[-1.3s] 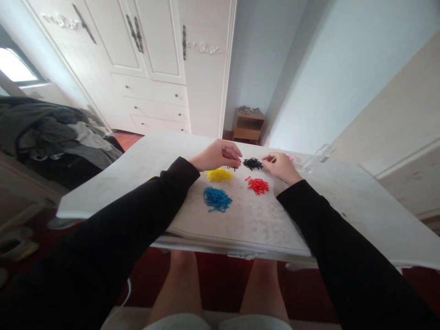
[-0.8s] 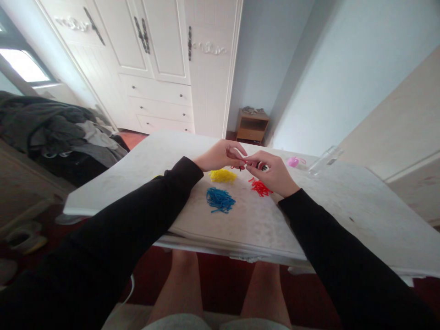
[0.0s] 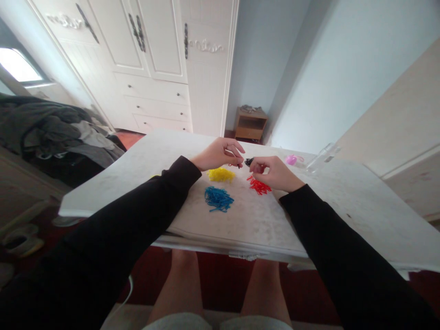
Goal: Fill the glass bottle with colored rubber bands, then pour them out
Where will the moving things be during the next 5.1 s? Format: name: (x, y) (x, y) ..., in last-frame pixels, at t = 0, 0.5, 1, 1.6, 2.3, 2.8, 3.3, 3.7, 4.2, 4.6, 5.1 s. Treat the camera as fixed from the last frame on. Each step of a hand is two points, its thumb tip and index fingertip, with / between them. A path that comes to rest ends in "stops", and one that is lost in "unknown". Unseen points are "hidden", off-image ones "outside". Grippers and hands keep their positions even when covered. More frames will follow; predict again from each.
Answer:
right hand: (256, 175)/(253, 175) (240, 171)/(245, 173) (242, 169)/(243, 172) (254, 163)/(257, 168) (267, 163)/(267, 167) (243, 166)/(246, 173) (239, 168)/(243, 173) (244, 169)/(246, 173) (245, 171)/(247, 176) (247, 175)/(248, 178) (257, 178)/(261, 180)

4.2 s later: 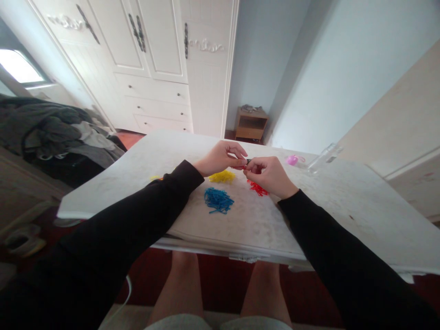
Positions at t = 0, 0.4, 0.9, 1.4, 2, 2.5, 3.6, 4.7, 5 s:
left hand: (252, 166)/(245, 158) (250, 160)/(241, 154) (249, 159)/(241, 154) (246, 158)/(242, 154) (246, 156)/(241, 153) (248, 157)/(240, 153) (250, 163)/(246, 157) (220, 152)/(221, 149) (220, 148)/(219, 146)
right hand: (245, 172)/(248, 177) (248, 175)/(248, 178) (258, 178)/(262, 181) (241, 183)/(231, 173) (241, 182)/(228, 170) (254, 172)/(254, 177) (246, 160)/(248, 165) (252, 163)/(250, 165) (252, 164)/(251, 167)

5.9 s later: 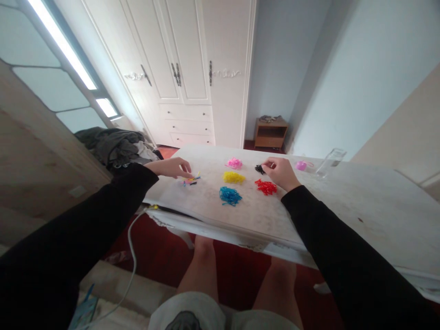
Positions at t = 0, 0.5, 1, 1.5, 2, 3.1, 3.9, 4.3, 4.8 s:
small bunch of yellow, red and pink rubber bands: (190, 180) (189, 179) (193, 176) (192, 171) (192, 173) (228, 163) (251, 165) (250, 163) (248, 162)
left hand: (193, 179)/(189, 177) (192, 184)/(190, 180) (192, 180)/(189, 180) (191, 175)/(184, 173) (195, 175)/(190, 172) (229, 166)/(229, 165) (252, 169)/(252, 169) (251, 167)/(251, 166) (249, 167)/(249, 165)
right hand: (263, 166)/(262, 170) (263, 167)/(263, 170) (263, 167)/(263, 170) (263, 167)/(263, 171) (262, 168)/(263, 171) (255, 169)/(255, 170) (251, 166)/(252, 168) (254, 166)/(256, 167) (270, 164)/(270, 165)

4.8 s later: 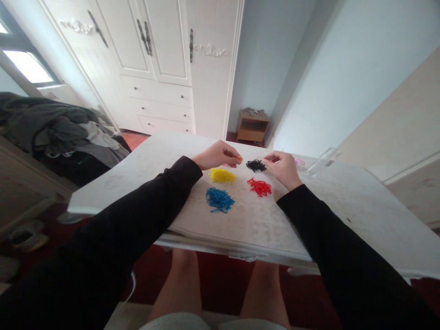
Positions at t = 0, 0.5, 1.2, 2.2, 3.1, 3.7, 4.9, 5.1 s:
small bunch of yellow, red and pink rubber bands: (241, 159) (244, 161) (240, 160) (243, 163) (224, 163) (224, 165) hidden hidden
left hand: (243, 165)/(242, 162) (243, 166)/(244, 165) (243, 164)/(240, 161) (244, 167)/(242, 165) (229, 172)/(235, 174) (229, 174)/(232, 174) (225, 151)/(225, 150) (225, 153)/(226, 151)
right hand: (263, 161)/(263, 162) (246, 167)/(246, 162) (234, 178)/(233, 180) (250, 161)/(253, 165) (261, 161)/(262, 166) stops

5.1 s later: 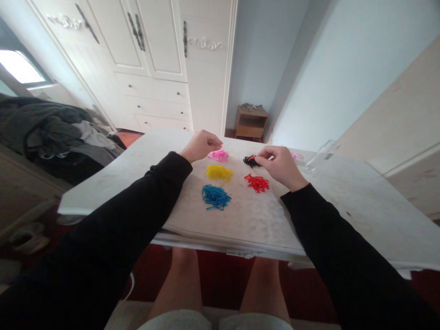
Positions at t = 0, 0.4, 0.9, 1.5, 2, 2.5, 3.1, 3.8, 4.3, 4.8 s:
black rubber band: hidden hidden hidden hidden hidden hidden (157, 184) (157, 184) (161, 176) (162, 175)
left hand: (221, 149)/(222, 147) (221, 148)/(222, 146) (221, 146)/(222, 144) (229, 176)/(233, 176) (226, 184)/(236, 177) (227, 156)/(232, 156) (177, 155)/(174, 154) (152, 187)/(160, 175) (157, 178)/(160, 172) (161, 177)/(160, 174)
right hand: (256, 159)/(257, 164) (256, 161)/(258, 166) (259, 174)/(263, 178) (247, 175)/(243, 179) (247, 177)/(246, 182) (249, 166)/(250, 171) (255, 159)/(258, 165) (257, 161)/(259, 167) stops

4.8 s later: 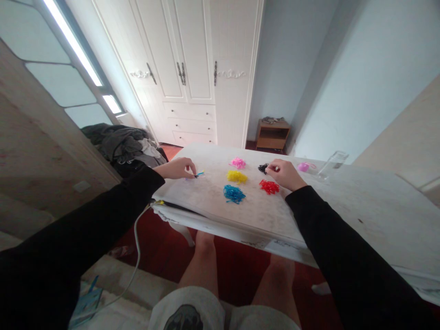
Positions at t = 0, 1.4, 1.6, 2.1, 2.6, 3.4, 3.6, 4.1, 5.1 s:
black rubber band: (195, 176) (258, 171) (259, 171) (275, 160) hidden hidden hidden hidden hidden
left hand: (195, 177)/(194, 175) (254, 174)/(256, 175) (255, 174)/(256, 175) (227, 163)/(227, 164) (186, 176)/(190, 174) (190, 177)/(191, 176) (191, 177)/(191, 175) (190, 177)/(192, 176) (192, 173)/(192, 176)
right hand: (267, 169)/(268, 174) (258, 174)/(258, 168) (258, 175)/(259, 173) (278, 162)/(278, 162) (275, 167)/(276, 167) (276, 167)/(276, 168) (276, 168)/(275, 169) stops

